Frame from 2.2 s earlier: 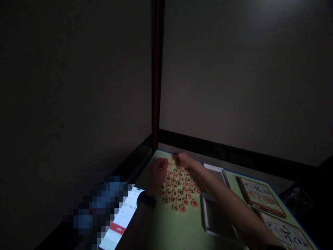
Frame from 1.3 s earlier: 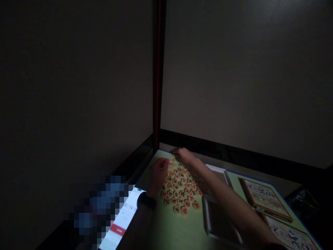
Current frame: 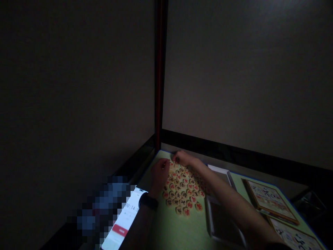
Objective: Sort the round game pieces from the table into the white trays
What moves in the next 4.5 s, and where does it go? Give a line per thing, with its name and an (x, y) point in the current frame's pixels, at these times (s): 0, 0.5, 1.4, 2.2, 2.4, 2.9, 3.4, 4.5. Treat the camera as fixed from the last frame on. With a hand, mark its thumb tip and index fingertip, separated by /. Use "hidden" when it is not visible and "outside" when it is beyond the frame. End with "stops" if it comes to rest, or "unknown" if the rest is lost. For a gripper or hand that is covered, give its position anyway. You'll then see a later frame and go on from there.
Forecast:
left hand: (168, 161)/(170, 164) (168, 161)/(170, 163) (168, 161)/(171, 163) (165, 160)/(166, 162) (165, 160)/(166, 162) (165, 160)/(167, 162) (165, 160)/(167, 162) (156, 157)/(157, 157)
right hand: (177, 162)/(173, 164) (177, 161)/(175, 162) (180, 168)/(176, 168) (181, 169)/(177, 171) (181, 169)/(179, 172) (180, 168)/(177, 171) (176, 167)/(170, 167) (176, 170)/(173, 172)

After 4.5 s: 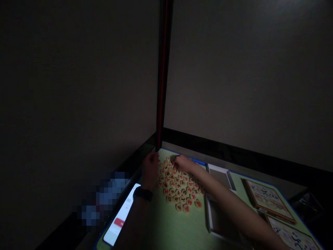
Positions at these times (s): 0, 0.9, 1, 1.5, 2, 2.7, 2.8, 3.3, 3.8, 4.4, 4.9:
right hand: (176, 168)/(174, 169) (178, 165)/(173, 167) (179, 167)/(174, 170) (172, 171)/(169, 172) (173, 169)/(170, 171) (172, 161)/(169, 164) (168, 161)/(166, 163) (168, 160)/(163, 162) (164, 162)/(164, 161) (162, 165)/(158, 166) (165, 165)/(159, 168)

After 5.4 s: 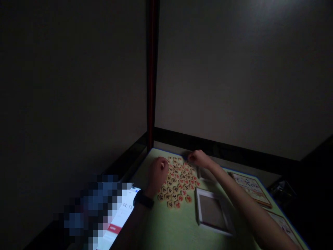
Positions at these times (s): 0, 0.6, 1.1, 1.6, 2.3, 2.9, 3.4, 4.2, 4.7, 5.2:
round wooden game piece: hidden hidden hidden hidden (181, 166) (204, 194) (198, 191) hidden hidden hidden
round wooden game piece: hidden hidden hidden hidden hidden hidden hidden (199, 187) (206, 187) (199, 192)
left hand: (166, 164)/(168, 164) (190, 194)/(190, 195) (190, 191)/(189, 195) (190, 190)/(189, 193) (176, 167)/(183, 164) (189, 177)/(189, 177) (193, 182)/(192, 187) (200, 189)/(197, 190) (201, 192)/(198, 194) (202, 211)/(203, 209)

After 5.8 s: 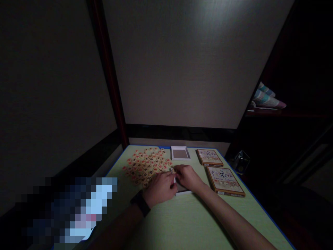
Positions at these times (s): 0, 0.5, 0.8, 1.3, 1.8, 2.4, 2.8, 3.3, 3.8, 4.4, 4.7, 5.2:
white cardboard tray: (183, 181) (183, 181) (183, 181) (183, 181) (183, 181) (183, 181) (183, 181) (183, 181) (183, 189) (182, 195) stops
round wooden game piece: (172, 170) (173, 170) (173, 170) (173, 171) (173, 172) (175, 177) (175, 177) (175, 177) (175, 177) (171, 183) stops
left hand: (173, 184)/(175, 183) (173, 185)/(175, 185) (173, 185)/(174, 186) (174, 184)/(174, 185) (174, 185)/(175, 185) (140, 170)/(141, 174) (136, 182)/(139, 183) (140, 181)/(143, 181) (165, 166)/(164, 169) (172, 186)/(174, 181) stops
right hand: (179, 175)/(175, 176) (179, 175)/(175, 176) (179, 175)/(175, 175) (179, 175)/(175, 175) (179, 176)/(175, 175) (190, 169)/(185, 164) (190, 171)/(184, 164) (188, 172)/(183, 165) (188, 177)/(182, 169) (189, 181)/(177, 174) (188, 180)/(178, 175) (190, 184)/(178, 173)

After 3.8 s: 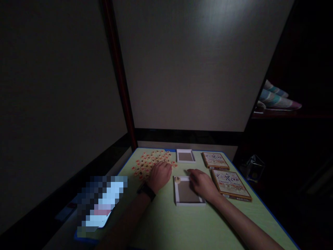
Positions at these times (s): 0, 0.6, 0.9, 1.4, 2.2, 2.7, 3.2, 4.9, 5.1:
left hand: (170, 168)/(170, 170) (177, 187)/(179, 183) (177, 187)/(180, 183) (177, 187)/(179, 184) (182, 188)/(178, 184) (182, 188)/(179, 183) (182, 187)/(178, 183) (165, 164)/(168, 163) (161, 159)/(163, 155)
right hand: (193, 179)/(187, 171) (194, 183)/(182, 176) (193, 182)/(183, 177) (194, 186)/(183, 175) (171, 153)/(167, 154) (169, 153)/(166, 153) (155, 155)/(156, 153) unknown

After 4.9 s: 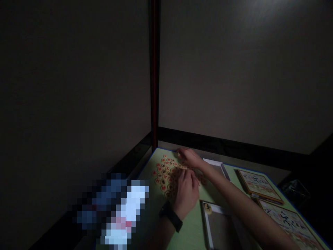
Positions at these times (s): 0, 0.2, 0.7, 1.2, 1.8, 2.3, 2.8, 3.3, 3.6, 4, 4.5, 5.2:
round wooden game piece: hidden hidden (220, 198) (214, 214) (214, 212) (214, 213) hidden hidden hidden hidden hidden hidden
round wooden game piece: hidden (189, 163) (205, 183) (204, 185) (205, 190) (209, 196) (214, 207) (212, 207) (212, 208) (212, 208) (214, 209) (212, 207)
left hand: (193, 178)/(196, 177) (188, 169)/(190, 164) (205, 182)/(206, 179) (208, 188)/(206, 188) (207, 194)/(208, 191) (215, 205)/(212, 194) (209, 213)/(209, 201) (206, 210)/(210, 206) (206, 210)/(210, 205) (206, 211)/(210, 205) (200, 199)/(205, 198) (209, 212)/(207, 205)

